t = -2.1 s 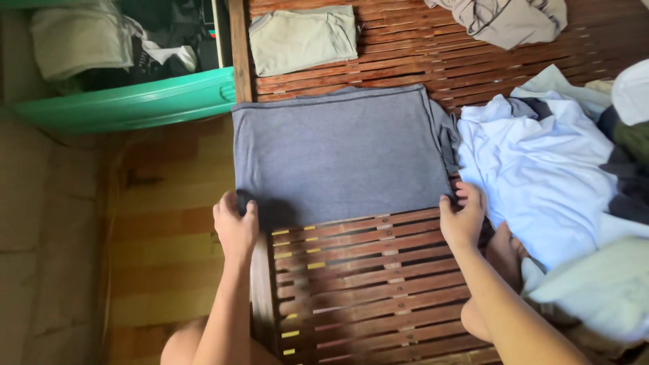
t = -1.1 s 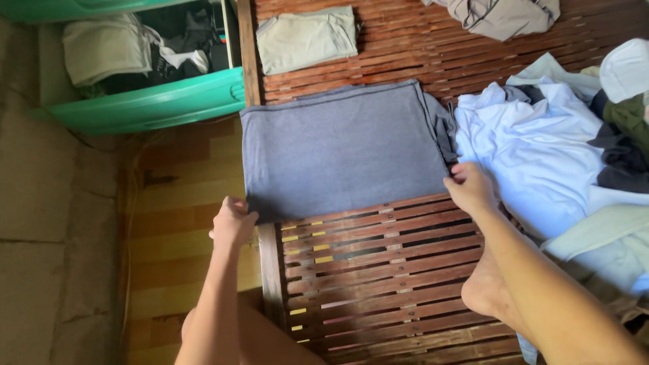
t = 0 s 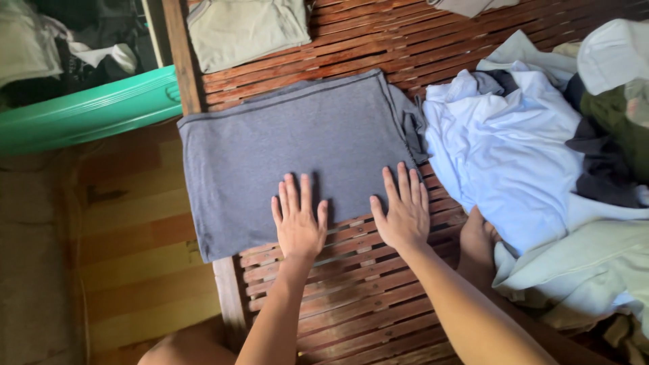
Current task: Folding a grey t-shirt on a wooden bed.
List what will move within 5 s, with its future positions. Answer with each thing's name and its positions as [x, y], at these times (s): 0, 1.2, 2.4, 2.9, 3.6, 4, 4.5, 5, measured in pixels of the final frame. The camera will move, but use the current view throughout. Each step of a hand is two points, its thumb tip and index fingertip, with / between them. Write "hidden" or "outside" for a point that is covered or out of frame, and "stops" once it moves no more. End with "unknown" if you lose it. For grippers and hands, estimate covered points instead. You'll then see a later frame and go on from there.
left hand: [323, 202]/[302, 175] [293, 205]/[276, 181] [257, 140]/[233, 116] [367, 161]/[363, 131] [327, 191]/[318, 162] [257, 199]/[232, 175] [197, 196]/[204, 196] [216, 194]/[226, 191]
right hand: [374, 198]/[388, 167] [375, 198]/[386, 166] [373, 199]/[383, 165] [372, 201]/[384, 167] [373, 202]/[385, 169] [380, 200]/[391, 169] [251, 202]/[244, 180] [222, 210]/[209, 183]

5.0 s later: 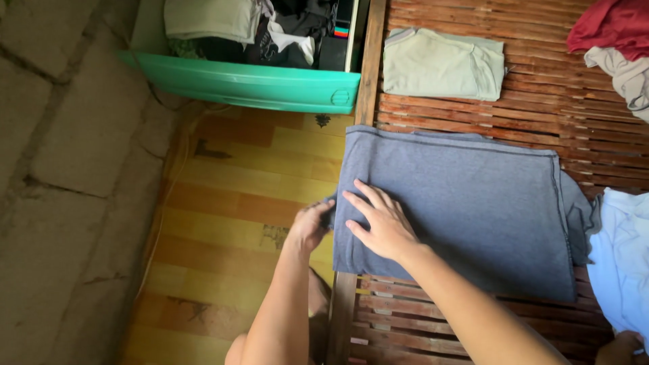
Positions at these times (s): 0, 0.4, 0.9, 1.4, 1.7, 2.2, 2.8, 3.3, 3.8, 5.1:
grey t-shirt: [454, 211] [446, 206] [446, 205] [443, 204] [445, 207] [444, 210] [448, 206] [447, 210] [452, 212] [465, 225]
left hand: [329, 200]/[333, 199] [323, 192]/[322, 175] [344, 182]/[336, 169] [337, 182]/[336, 188] [343, 191]/[333, 193] [353, 211]/[334, 201] [362, 188]/[347, 157] [353, 169]/[340, 143] [355, 175]/[346, 146] [455, 251]/[455, 219]
right hand: [348, 225]/[346, 193] [343, 224]/[340, 185] [382, 166]/[386, 155] [372, 175]/[381, 150] [341, 179]/[340, 156] [346, 175]/[350, 145] [356, 212]/[370, 173] [362, 207]/[368, 175] [367, 206]/[371, 175] [538, 241]/[548, 237]

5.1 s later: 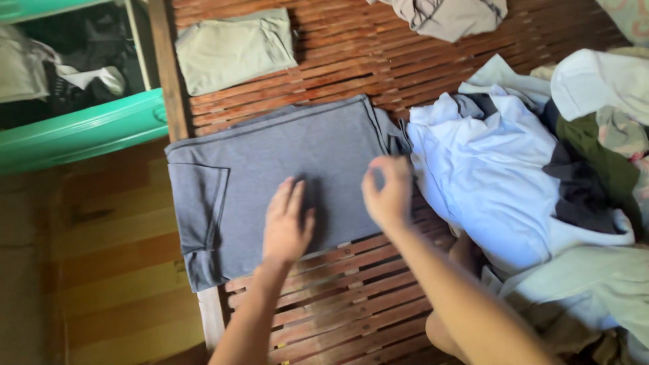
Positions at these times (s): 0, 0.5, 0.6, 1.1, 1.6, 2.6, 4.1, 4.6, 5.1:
grey t-shirt: [289, 188] [290, 191] [289, 193] [292, 191] [289, 191] [293, 190] [301, 186] [308, 175] [301, 175]
left hand: [309, 210]/[297, 183] [391, 207]/[391, 177] [394, 207]/[393, 177] [356, 141]/[357, 137] [354, 158]/[342, 135] [394, 186]/[392, 167] [313, 226]/[293, 201] [271, 243]/[237, 226] [228, 258]/[215, 235]
right hand: [368, 172]/[373, 166] [411, 139]/[416, 137] [421, 133]/[427, 130] [377, 168]/[378, 152] [394, 174]/[398, 173] [391, 135]/[382, 129] [338, 201]/[336, 173] [319, 230]/[315, 201] [331, 243]/[329, 213]

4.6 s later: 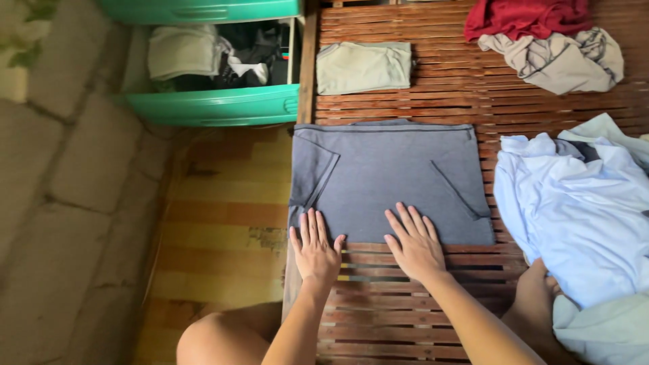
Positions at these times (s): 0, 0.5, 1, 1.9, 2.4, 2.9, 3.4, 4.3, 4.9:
grey t-shirt: [389, 184] [386, 181] [385, 183] [375, 183] [373, 185] [379, 174] [379, 167] [375, 158] [385, 180]
left hand: [342, 234]/[316, 212] [306, 234]/[299, 212] [311, 232]/[299, 205] [292, 215]/[284, 211] [299, 211]/[299, 195] [291, 178]/[285, 175] [277, 156]/[278, 158] [325, 143]/[321, 132] [351, 195]/[348, 169]
right hand: [387, 235]/[389, 209] [395, 250]/[400, 223] [393, 254]/[401, 227] [329, 243]/[331, 216] [317, 214]/[316, 204] [419, 223]/[422, 209] [495, 184]/[503, 194] [429, 148]/[432, 135] [435, 196]/[444, 170]

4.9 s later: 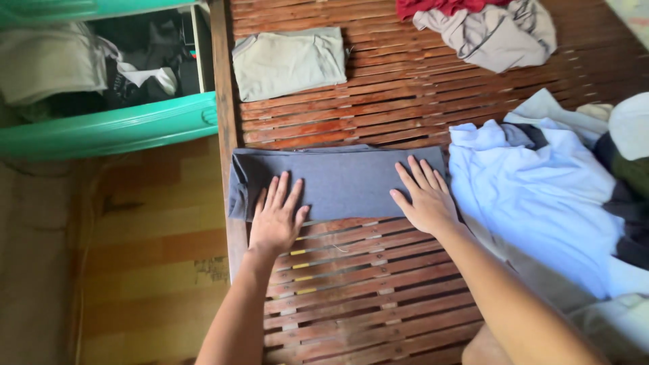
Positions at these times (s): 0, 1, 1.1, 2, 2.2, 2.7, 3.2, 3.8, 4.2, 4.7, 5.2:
grey t-shirt: [340, 184] [350, 214] [351, 224] [353, 248] [353, 249] [351, 250] [348, 243] [346, 257] [349, 253] [350, 251] [355, 246]
left hand: [305, 206]/[298, 178] [248, 239]/[237, 234] [249, 253]/[238, 246] [253, 245]/[238, 245] [243, 241]/[235, 244] [238, 237]/[231, 241] [307, 249]/[302, 233] [366, 262]/[349, 223] [365, 259]/[346, 221] [354, 256]/[348, 223] [294, 252]/[275, 220]
right hand: [394, 192]/[400, 163] [455, 215]/[463, 211] [455, 223]/[466, 218] [444, 208]/[460, 198] [449, 207]/[459, 202] [455, 200]/[465, 194] [445, 201]/[453, 191] [362, 264]/[358, 233] [427, 224]/[441, 195] [364, 245]/[365, 215] [365, 244]/[367, 213]

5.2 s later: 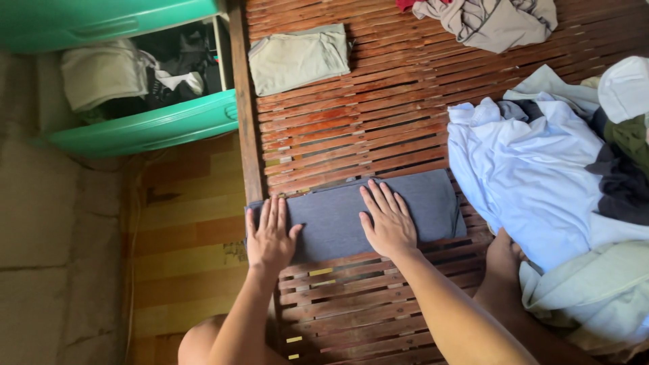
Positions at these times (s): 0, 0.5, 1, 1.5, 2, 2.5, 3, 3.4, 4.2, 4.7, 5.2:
grey t-shirt: [353, 216] [352, 216] [351, 216] [347, 214] [346, 215] [351, 216] [345, 215] [347, 216] [341, 220] stops
left hand: [299, 223]/[281, 195] [312, 225]/[296, 198] [258, 205]/[237, 193] [242, 199]/[237, 201] [322, 214]/[316, 197] [286, 215]/[268, 190] [350, 229]/[343, 201] [283, 212]/[261, 190] [348, 216]/[338, 188] stops
right hand: [362, 214]/[364, 186] [360, 213]/[362, 185] [359, 213]/[360, 184] [357, 212]/[358, 183] [356, 212]/[358, 182] [356, 213]/[358, 184] [355, 213]/[356, 184] [355, 214]/[357, 185] [397, 204]/[402, 176] [427, 192]/[436, 179] [449, 204]/[452, 209]

